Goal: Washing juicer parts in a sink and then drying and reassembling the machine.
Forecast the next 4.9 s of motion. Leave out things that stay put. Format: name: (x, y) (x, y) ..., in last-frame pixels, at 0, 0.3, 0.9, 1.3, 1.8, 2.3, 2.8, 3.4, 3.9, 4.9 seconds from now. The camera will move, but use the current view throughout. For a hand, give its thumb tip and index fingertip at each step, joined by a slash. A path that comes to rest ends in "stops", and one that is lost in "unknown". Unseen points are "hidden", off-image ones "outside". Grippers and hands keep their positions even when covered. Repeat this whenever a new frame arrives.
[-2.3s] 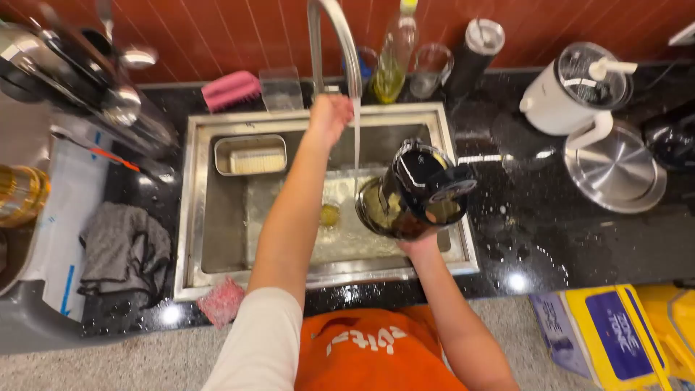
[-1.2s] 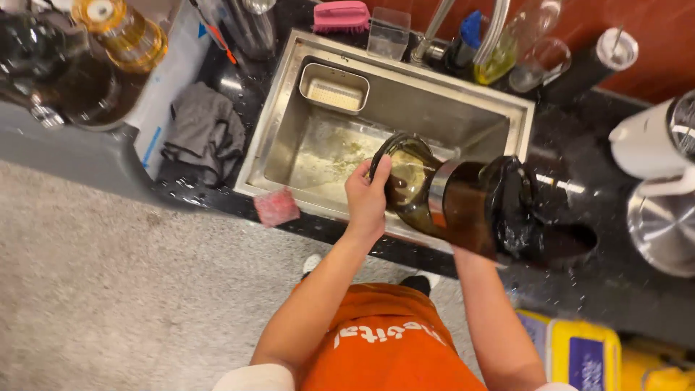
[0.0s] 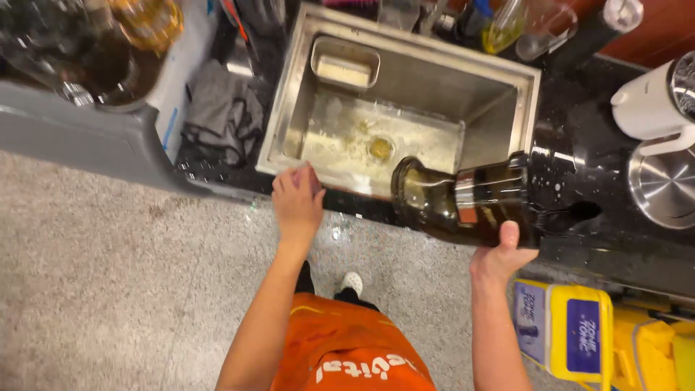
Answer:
dark translucent juicer hopper with black lid: (472, 202) (446, 193) (407, 199) (399, 194) (306, 199) outside outside outside outside outside
pink sponge: (308, 179) (345, 133) (420, 39) stops
left hand: (327, 190)/(314, 171) (325, 172)/(324, 166) (368, 107)/(373, 108) (311, 197)/(313, 198) (224, 220)/(218, 209) outside outside outside outside outside
right hand: (509, 222)/(528, 209) (470, 214)/(493, 206) (426, 227)/(453, 234) (400, 221)/(463, 225) (321, 227)/(385, 216) outside outside outside outside outside

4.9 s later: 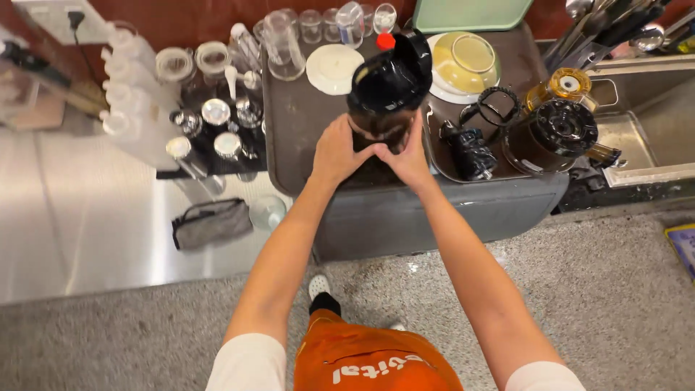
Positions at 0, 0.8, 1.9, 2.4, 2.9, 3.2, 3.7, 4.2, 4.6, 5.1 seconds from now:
dark translucent juicer hopper with black lid: (386, 103) (365, 119) (339, 105) (357, 120) stops
metal faucet handle: (638, 30) (638, 30) (638, 30) (638, 30) (638, 30) (638, 30) (638, 30) (638, 30) outside outside
left hand: (379, 147)/(358, 123) (365, 187)/(336, 153) (416, 182)/(376, 145) (349, 249)/(353, 256) (484, 350)/(478, 349) (565, 363)/(560, 366) outside/(693, 342) outside outside outside
right hand: (377, 145)/(414, 103) (379, 184)/(393, 141) (322, 131)/(373, 91) (442, 205)/(450, 189) (500, 325)/(490, 314) (615, 350)/(601, 345) outside outside outside outside

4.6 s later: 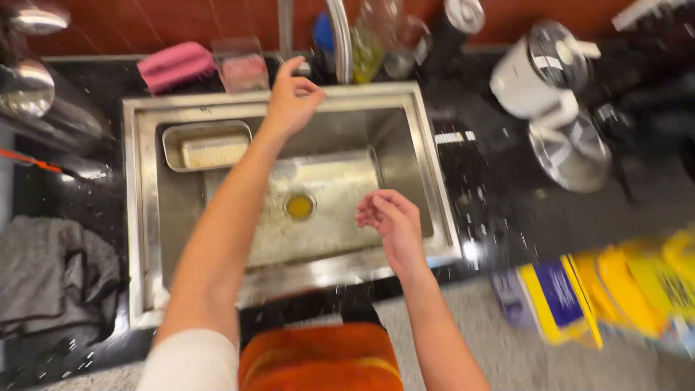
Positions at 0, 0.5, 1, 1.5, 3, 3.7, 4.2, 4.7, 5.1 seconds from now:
metal faucet handle: (301, 67) (323, 38) (323, 38) (324, 50) (205, 55) hidden hidden hidden hidden
left hand: (319, 95)/(311, 83) (348, 80)/(349, 73) (366, 111)/(358, 119) (327, 53)/(333, 57) (261, 326)/(245, 247) outside outside outside outside
right hand: (377, 196)/(368, 197) (363, 117)/(353, 122) (357, 119)/(349, 122) (362, 146)/(360, 148) (261, 291)/(249, 229) outside outside outside outside

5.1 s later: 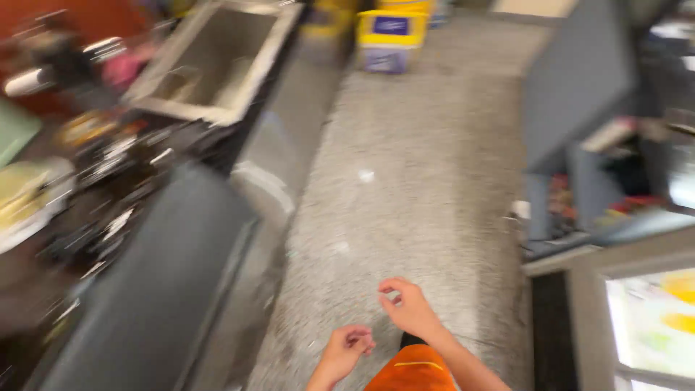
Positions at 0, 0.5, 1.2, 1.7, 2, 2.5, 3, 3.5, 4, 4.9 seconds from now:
white cloth: hidden hidden outside outside outside outside outside (370, 12) (314, 84) (119, 219)
left hand: (368, 338)/(371, 334) (419, 176)/(421, 178) (495, 23)/(496, 28) outside (563, 6)/outside (498, 24)/(512, 35) (427, 35)/(411, 38) (349, 58)/(351, 65) (307, 117)/(313, 130) (146, 286)/(157, 261)
right hand: (381, 298)/(379, 289) (439, 141)/(438, 139) (487, 53)/(484, 56) (525, 7)/(523, 13) (531, 41)/(529, 45) (501, 33)/(503, 49) outside/(373, 6) (361, 43)/(336, 43) (294, 122)/(291, 129) (94, 180)/(51, 197)

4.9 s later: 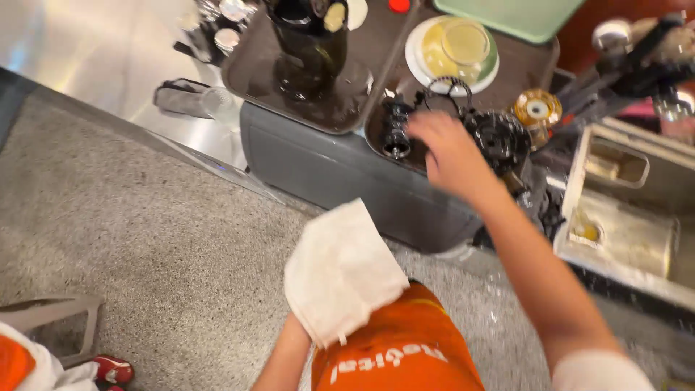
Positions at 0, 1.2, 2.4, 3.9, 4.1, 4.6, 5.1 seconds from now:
white cloth: (342, 272) (262, 178) (233, 209) (348, 233) (348, 217) (343, 183) (337, 204)
black juicer auger: (396, 128) (345, 131) (332, 200) (336, 174) (353, 178) (378, 197) (395, 200)
left hand: (314, 221)/(343, 218) (287, 152)/(324, 145) (314, 230)/(319, 161) (361, 208)/(346, 184) (372, 213)/(361, 187) (370, 206)/(344, 154) (382, 222)/(358, 186)
right hand: (432, 154)/(410, 129) (346, 158)/(346, 146) (355, 255)/(338, 237) (354, 227)/(349, 207) (382, 214)/(373, 194) (390, 200)/(372, 158) (379, 200)/(379, 172)

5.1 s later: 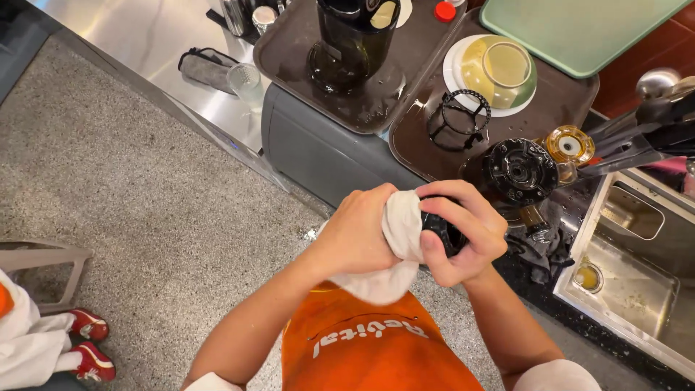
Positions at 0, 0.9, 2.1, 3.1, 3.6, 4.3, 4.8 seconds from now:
dark translucent juicer hopper with black lid: (352, 38) (352, 38) (352, 38) (352, 38) (352, 38) (345, 46) (385, 77)
white cloth: (396, 239) (376, 192) (390, 207) (221, 140) (253, 139) (259, 135) (257, 123)
black juicer auger: (437, 228) (430, 178) (434, 216) (279, 118) (295, 91) (306, 73) (306, 73)
left hand: (415, 245)/(396, 204) (383, 191)/(382, 184) (408, 182)/(416, 190) (236, 115)/(243, 119) (262, 96)/(269, 106) (275, 101)/(275, 101) (275, 91)/(274, 96)
right hand: (423, 227)/(428, 199) (449, 155)/(435, 156) (469, 210)/(469, 200) (303, 98)/(306, 92) (363, 126)/(397, 124) (386, 96)/(450, 79) (448, 116)/(501, 124)

